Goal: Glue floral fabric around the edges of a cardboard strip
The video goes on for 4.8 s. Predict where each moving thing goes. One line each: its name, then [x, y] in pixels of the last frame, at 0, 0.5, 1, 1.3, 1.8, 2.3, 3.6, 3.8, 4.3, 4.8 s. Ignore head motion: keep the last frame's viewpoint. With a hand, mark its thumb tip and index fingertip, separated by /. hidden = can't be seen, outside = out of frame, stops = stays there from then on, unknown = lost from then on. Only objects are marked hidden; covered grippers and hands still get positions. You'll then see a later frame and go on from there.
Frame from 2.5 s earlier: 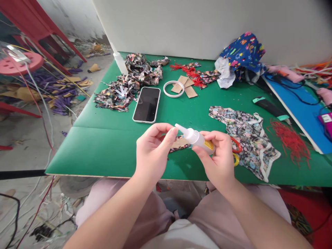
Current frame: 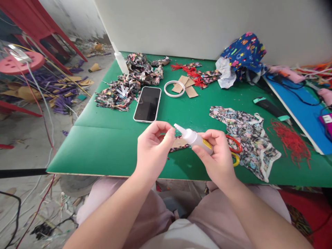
left hand: [175, 129]/[173, 133] [180, 134]/[179, 137] [178, 131]/[178, 129] [176, 129]/[176, 130] [175, 131]/[177, 133] [177, 129]/[178, 129] [171, 128]/[171, 131] [172, 127]/[176, 127] [177, 128]/[175, 130] [172, 125]/[173, 129]
right hand: [194, 147]/[203, 138] [195, 145]/[204, 137] [194, 147]/[204, 139] [194, 147]/[203, 138] [196, 144]/[204, 137] [195, 144]/[202, 137] [201, 137]/[194, 139] [202, 136]/[194, 138] [200, 140]/[195, 138] [205, 133]/[196, 137]

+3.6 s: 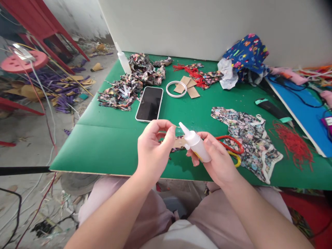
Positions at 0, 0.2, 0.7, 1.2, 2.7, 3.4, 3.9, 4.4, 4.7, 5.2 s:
right hand: [204, 137]/[196, 139] [204, 136]/[196, 138] [202, 140]/[197, 138] [207, 134]/[198, 137] [197, 146]/[187, 139] [193, 147]/[189, 139] [191, 150]/[192, 138] [194, 148]/[190, 141] [197, 146]/[190, 142] [196, 146]/[190, 143]

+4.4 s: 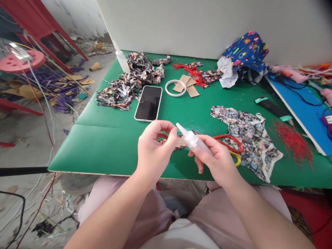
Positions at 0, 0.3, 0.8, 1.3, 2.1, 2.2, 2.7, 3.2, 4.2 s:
white glue bottle with yellow label: [196, 142] [195, 142] [196, 142] [197, 143] [200, 141] [201, 141] [203, 143] [216, 135] [210, 135]
left hand: [174, 131]/[176, 133] [173, 130]/[174, 132] [173, 128]/[174, 131] [178, 128]/[179, 129] [174, 127]/[173, 132] [172, 125]/[176, 126] [186, 133]/[183, 125] [182, 128]/[173, 136] [183, 137]/[182, 141]
right hand: [193, 148]/[189, 141] [196, 146]/[189, 141] [196, 145]/[190, 143] [192, 151]/[192, 139] [192, 148]/[200, 132] [193, 149]/[201, 129] [199, 146]/[206, 131] [205, 142]/[216, 125] [202, 141]/[208, 126]

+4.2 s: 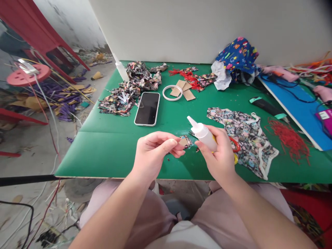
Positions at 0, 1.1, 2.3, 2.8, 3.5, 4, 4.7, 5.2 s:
white glue bottle with yellow label: [204, 136] [201, 141] [195, 149] [201, 153] [197, 149] [199, 150] [200, 146] [202, 145]
left hand: [177, 138]/[177, 142] [117, 127]/[121, 122] [170, 136]/[172, 118] [189, 137]/[199, 132] [186, 135]/[196, 137] [187, 136]/[197, 128] [186, 133]/[196, 130] [187, 135]/[194, 123]
right hand: [198, 141]/[202, 127] [208, 142]/[191, 140] [199, 141]/[183, 153] [203, 142]/[189, 162] [205, 147]/[188, 147] [208, 146]/[192, 145] [200, 153]/[194, 139] [205, 150]/[197, 139]

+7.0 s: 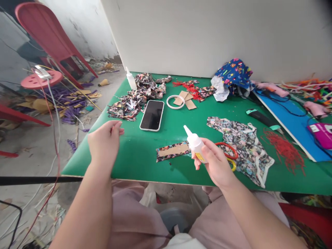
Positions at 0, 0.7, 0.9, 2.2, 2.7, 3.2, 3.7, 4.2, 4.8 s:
white glue bottle with yellow label: [197, 145] [191, 152] [192, 154] [195, 154] [194, 153] [208, 143] [213, 128] [199, 134] [199, 133]
left hand: [121, 124]/[123, 121] [179, 142]/[184, 138] [180, 141]/[182, 142] [172, 135]/[188, 134] [184, 144]/[187, 138] [154, 122]/[162, 135] [184, 153]/[188, 147] [186, 157]/[188, 151] [186, 157]/[188, 150]
right hand: [201, 145]/[191, 143] [192, 157]/[185, 148] [190, 161]/[187, 146] [191, 163]/[192, 148] [189, 161]/[195, 145] [206, 148]/[206, 137] [208, 127]/[209, 124] [191, 131]/[198, 135] [192, 129]/[198, 133]

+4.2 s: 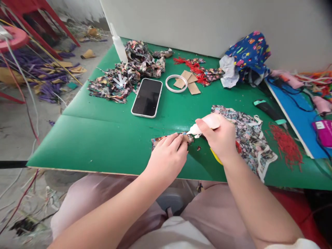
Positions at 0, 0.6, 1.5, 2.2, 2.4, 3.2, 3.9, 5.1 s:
white glue bottle with yellow label: [205, 124] [205, 124] [206, 115] [212, 117] [214, 119] [201, 119] [203, 118] [203, 125]
left hand: [186, 150]/[188, 143] [185, 150]/[188, 142] [200, 135]/[188, 140] [192, 120]/[194, 127] [187, 117]/[181, 120] [173, 105]/[178, 106] [183, 108]/[183, 108] [187, 110]/[185, 107]
right hand: [196, 121]/[203, 126] [197, 118]/[203, 124] [218, 95]/[207, 100] [223, 91]/[206, 108] [219, 92]/[210, 109] [198, 111]/[194, 112] [189, 121]/[188, 105] [197, 121]/[190, 105]

